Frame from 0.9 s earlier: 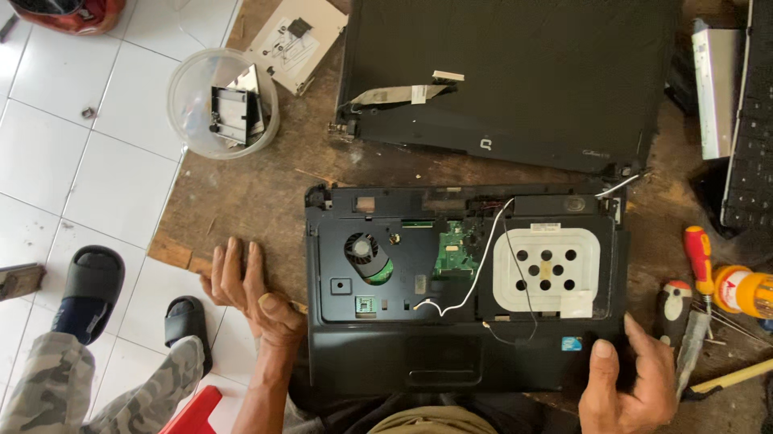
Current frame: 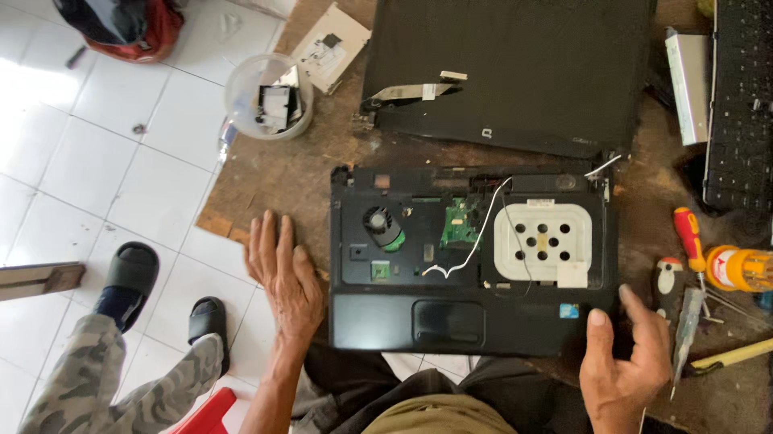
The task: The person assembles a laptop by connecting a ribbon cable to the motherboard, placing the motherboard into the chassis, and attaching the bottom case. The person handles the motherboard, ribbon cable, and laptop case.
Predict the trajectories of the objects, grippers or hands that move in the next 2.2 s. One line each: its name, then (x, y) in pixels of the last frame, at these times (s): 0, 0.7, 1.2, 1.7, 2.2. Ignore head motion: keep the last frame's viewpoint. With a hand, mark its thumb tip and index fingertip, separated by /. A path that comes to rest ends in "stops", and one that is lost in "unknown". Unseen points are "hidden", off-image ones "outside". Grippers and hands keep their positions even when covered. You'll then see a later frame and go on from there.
left hand: (296, 254)/(287, 221) (368, 354)/(322, 292) (364, 348)/(323, 295) stops
right hand: (603, 312)/(624, 289) (593, 334)/(624, 306) stops

